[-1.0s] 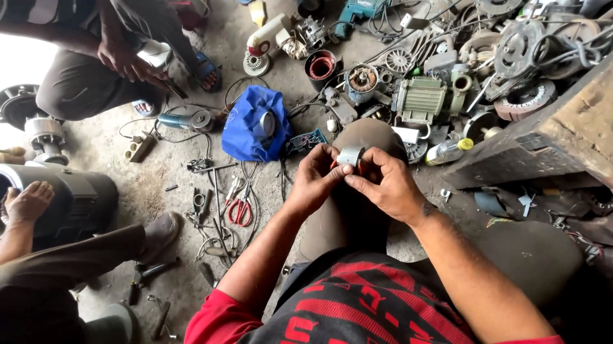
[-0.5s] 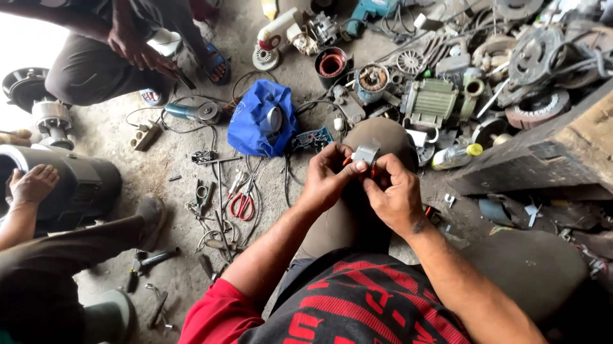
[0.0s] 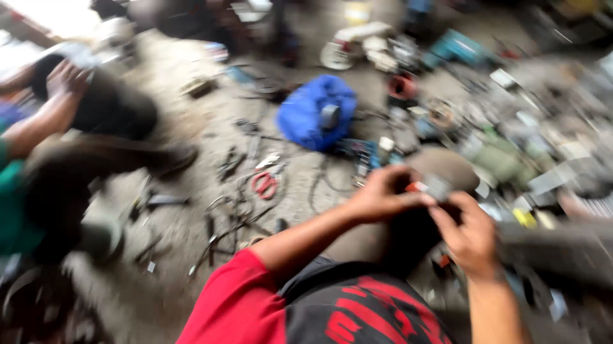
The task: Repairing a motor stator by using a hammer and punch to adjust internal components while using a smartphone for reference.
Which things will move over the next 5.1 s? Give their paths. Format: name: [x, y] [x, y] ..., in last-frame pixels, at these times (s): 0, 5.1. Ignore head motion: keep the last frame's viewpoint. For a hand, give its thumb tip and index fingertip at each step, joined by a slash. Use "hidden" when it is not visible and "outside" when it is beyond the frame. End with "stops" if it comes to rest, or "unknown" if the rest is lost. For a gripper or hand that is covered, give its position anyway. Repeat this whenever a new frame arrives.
small metal motor stator with copper windings: [433, 189] [346, 226]
left hand: [428, 199]/[419, 186] [329, 239]/[331, 228]

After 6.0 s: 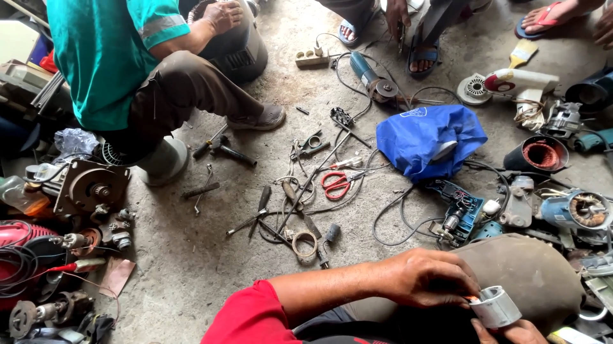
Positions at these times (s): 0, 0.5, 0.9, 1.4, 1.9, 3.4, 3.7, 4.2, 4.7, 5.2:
small metal motor stator with copper windings: [494, 308] [533, 333] outside outside outside outside outside outside outside outside
left hand: [460, 303]/[471, 294] outside/[557, 310] outside outside outside outside outside outside outside outside
right hand: [478, 332]/[480, 311] outside outside outside outside outside outside outside outside outside

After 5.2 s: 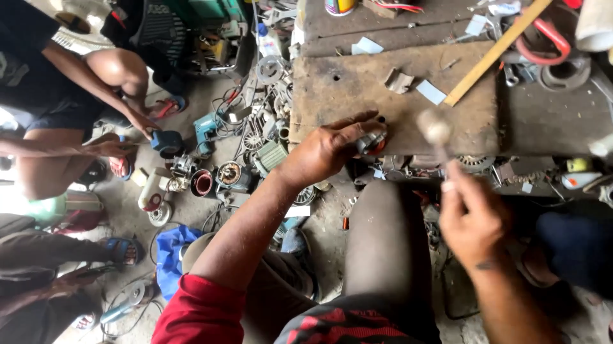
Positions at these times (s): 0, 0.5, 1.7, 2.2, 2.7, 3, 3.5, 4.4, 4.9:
small metal motor stator with copper windings: [371, 141] [369, 129] [366, 144] [372, 140] [378, 136] [382, 133] stops
hammer with taped handle: [450, 168] [490, 121] [490, 121] [490, 121] [490, 121] [490, 121] [490, 121] [424, 184] [427, 184]
left hand: [364, 150]/[386, 124] [363, 157]/[356, 123] [367, 172]/[351, 129] unknown
right hand: [451, 181]/[450, 161] [375, 156]/[374, 142] [374, 164]/[370, 155] unknown

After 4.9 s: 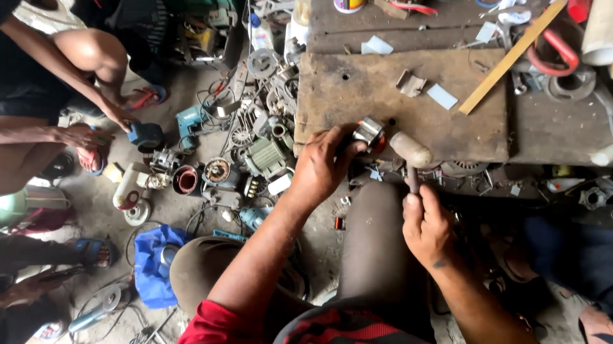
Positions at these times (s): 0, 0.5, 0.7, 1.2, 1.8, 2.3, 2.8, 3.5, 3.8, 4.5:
small metal motor stator with copper windings: [370, 132] [368, 133] [365, 137] [363, 143] [362, 139] [364, 146] [377, 151] [364, 156] stops
hammer with taped handle: [414, 185] [408, 188] [402, 185] [492, 161] stops
left hand: [368, 147]/[358, 127] [374, 156]/[359, 127] [367, 157]/[356, 127] [354, 159]/[354, 130] [356, 159]/[350, 127] [360, 168]/[352, 134] [369, 174]/[361, 140] [360, 180]/[354, 144] [363, 177]/[350, 149] [354, 178]/[360, 162]
right hand: [409, 199]/[411, 187] [409, 196]/[405, 185] [406, 195]/[408, 187] [379, 170]/[380, 159] [356, 169]/[366, 156] [372, 166]/[371, 157] [383, 170]/[381, 164] [370, 174]/[368, 168] [370, 170]/[368, 165] [370, 176]/[366, 165]

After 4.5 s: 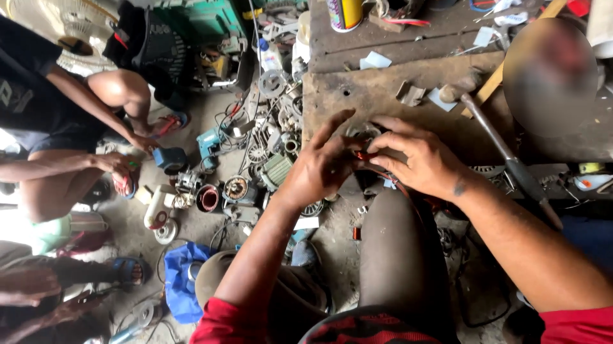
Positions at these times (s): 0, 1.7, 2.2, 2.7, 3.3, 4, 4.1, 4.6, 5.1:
small metal motor stator with copper windings: [363, 140] hidden hidden hidden [388, 138] [385, 138] [387, 143] [393, 128] [390, 136]
hammer with taped handle: [499, 145] [499, 145] [499, 145] [499, 145] [499, 145] [499, 145] [499, 145] [499, 145] [529, 128]

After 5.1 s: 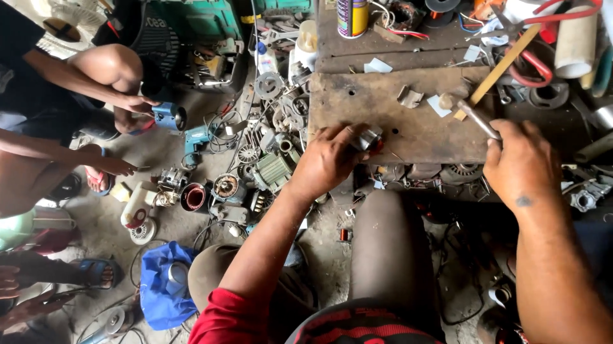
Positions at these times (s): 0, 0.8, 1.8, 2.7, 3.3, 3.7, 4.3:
hammer with taped handle: [495, 136] [404, 173] [483, 143] [483, 143] [483, 143] [483, 143] [471, 119]
left hand: [365, 160]/[367, 123] [371, 158]/[376, 120] [354, 164]/[369, 132] [360, 157]/[370, 129] [362, 167]/[367, 129] [364, 167]/[370, 127] [352, 140]/[354, 116]
right hand: [493, 150]/[492, 131] [405, 187]/[404, 168] [372, 166]/[373, 156] [360, 162]/[370, 159] [370, 162]/[369, 160] [371, 162]/[368, 158] [454, 131]/[460, 115]

